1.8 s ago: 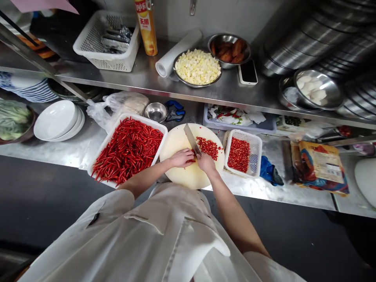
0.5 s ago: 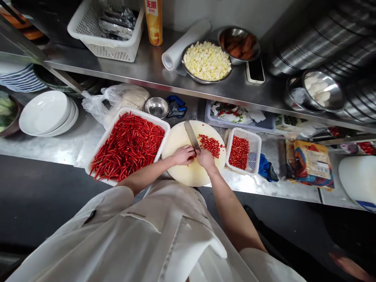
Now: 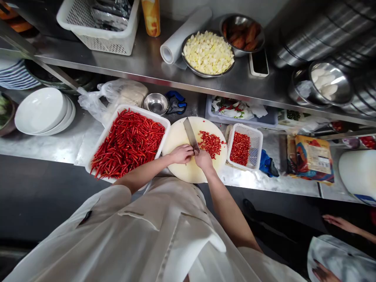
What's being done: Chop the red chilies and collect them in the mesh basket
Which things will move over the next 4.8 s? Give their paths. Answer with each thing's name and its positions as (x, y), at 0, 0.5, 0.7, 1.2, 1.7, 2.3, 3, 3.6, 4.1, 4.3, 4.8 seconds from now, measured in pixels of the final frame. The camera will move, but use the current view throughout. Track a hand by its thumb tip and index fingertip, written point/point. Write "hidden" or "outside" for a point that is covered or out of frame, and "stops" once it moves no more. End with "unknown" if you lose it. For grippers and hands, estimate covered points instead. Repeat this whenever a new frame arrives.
steel cleaver with black handle: (192, 137) (193, 140) (197, 141) (197, 144) (201, 142) (196, 138) (202, 138) (195, 138) (192, 137) (192, 138) (190, 141)
left hand: (190, 159)/(192, 159) (189, 155)/(190, 153) (193, 158)/(193, 152) (195, 166)/(195, 160) (198, 156)/(197, 146) (196, 158)/(196, 155) (199, 162)/(200, 160) (196, 158)/(197, 156) (193, 158)/(195, 156) stops
right hand: (196, 151)/(196, 155) (196, 150)/(195, 153) (202, 152)/(200, 153) (203, 154)/(201, 156) (208, 154)/(206, 155) (202, 149)/(201, 151) (207, 149)/(206, 152) (201, 150)/(202, 153) (199, 151)/(200, 153) stops

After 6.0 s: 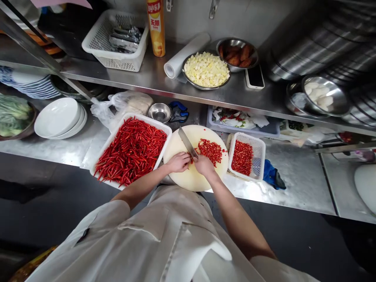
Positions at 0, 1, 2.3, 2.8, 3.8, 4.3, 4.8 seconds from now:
steel cleaver with black handle: (189, 146) (202, 147) (195, 143) (193, 144) (192, 144) (189, 145) (188, 145)
handful of whole red chilies: (189, 161) (196, 157) (193, 157) (191, 157) (192, 158) (190, 158) (189, 159)
left hand: (188, 165)/(190, 164) (199, 161)/(200, 151) (194, 160)/(195, 160) (192, 161)/(194, 160) (191, 162)/(195, 160) (189, 162)/(191, 161) (188, 163)/(189, 163)
right hand: (194, 157)/(195, 160) (207, 160)/(207, 161) (201, 156)/(201, 157) (199, 155)/(199, 157) (198, 157)/(199, 159) (195, 157)/(195, 159) (193, 159)/(193, 161)

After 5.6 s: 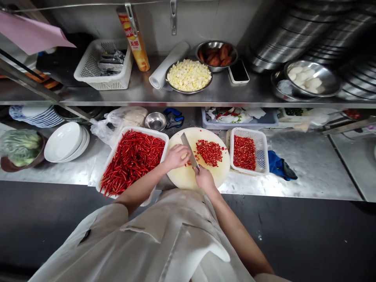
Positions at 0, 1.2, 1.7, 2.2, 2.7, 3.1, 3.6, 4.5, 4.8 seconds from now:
steel cleaver with black handle: (191, 154) (194, 154) (186, 152) (236, 159) (233, 160) (234, 155) (206, 158) (227, 155) (220, 158)
left hand: (189, 155)/(191, 154) (192, 167)/(192, 166) (191, 171)/(191, 171) (205, 177)/(210, 163) (216, 167)/(217, 165) (216, 170)/(216, 170) (194, 174)/(196, 170) (211, 174)/(211, 172) (199, 173)/(200, 171)
right hand: (195, 169)/(194, 171) (203, 166)/(203, 168) (195, 164)/(194, 167) (236, 172)/(232, 174) (233, 175)/(229, 175) (235, 170)/(232, 172) (214, 171)/(213, 176) (231, 171)/(227, 172) (226, 174)/(222, 177)

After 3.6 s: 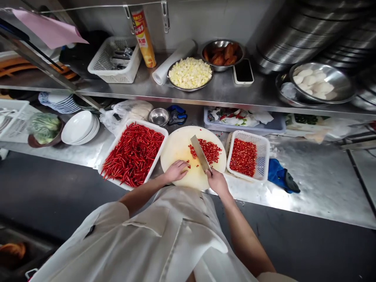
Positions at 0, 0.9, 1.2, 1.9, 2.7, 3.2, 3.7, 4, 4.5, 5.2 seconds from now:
steel cleaver with black handle: (201, 156) (222, 156) (215, 158) (212, 157) (200, 153) (230, 157) (220, 156) (226, 169) (213, 168) (273, 164)
pile of chopped red chilies: (208, 151) (208, 151) (208, 151) (208, 151) (208, 151) (205, 151) (211, 155) (203, 156) (201, 153) (248, 154)
left hand: (188, 171)/(190, 167) (204, 172)/(206, 171) (193, 170)/(194, 168) (200, 173)/(201, 172) (200, 175)/(202, 174) (197, 145)/(198, 136) (209, 165)/(215, 149) (211, 174)/(216, 158) (210, 154)/(208, 148) (259, 152)/(261, 145)
right hand: (208, 170)/(207, 174) (224, 172)/(221, 173) (218, 174)/(215, 177) (215, 171)/(213, 174) (204, 168)/(202, 170) (229, 172)/(228, 173) (217, 173)/(216, 175) (226, 176)/(231, 182) (210, 175)/(214, 179) (273, 175)/(267, 175)

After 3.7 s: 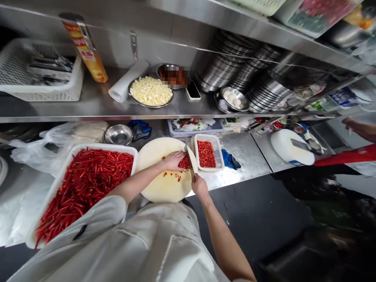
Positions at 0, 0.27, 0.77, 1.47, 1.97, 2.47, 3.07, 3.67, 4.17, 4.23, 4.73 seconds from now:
steel cleaver with black handle: (192, 161) (199, 171) (184, 176) (221, 157) (195, 154) (188, 167) (173, 170) (220, 153) (226, 154) (227, 155) (194, 163)
pile of chopped red chilies: (184, 162) (179, 165) (180, 163) (210, 152) (206, 154) stops
left hand: (186, 172)/(186, 156) (189, 180)/(189, 164) (184, 162)/(181, 157) (216, 149)/(215, 144) (181, 179)/(171, 167) (180, 181)/(172, 161) (172, 159)/(167, 153) (216, 157)/(216, 157) (207, 160)/(204, 159) (207, 160)/(205, 159) (207, 134)/(204, 135)
right hand: (194, 177)/(193, 179) (201, 177)/(206, 180) (189, 181)/(193, 183) (228, 164)/(224, 165) (206, 162)/(204, 165) (196, 175)/(199, 180) (175, 177)/(179, 180) (230, 160)/(227, 163) (235, 163)/(233, 166) (235, 163)/(234, 166) (209, 174)/(206, 170)

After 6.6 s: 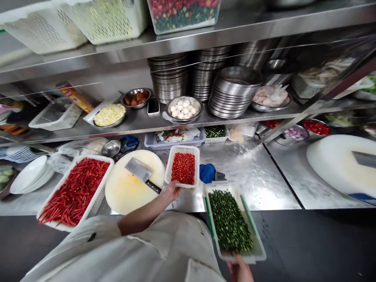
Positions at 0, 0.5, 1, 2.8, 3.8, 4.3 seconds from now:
small white mesh basket of chopped red chilies: hidden (181, 167) (181, 165) hidden (181, 173) (205, 176)
pile of chopped red chilies: hidden (181, 167) (179, 168) hidden (178, 172) (199, 175)

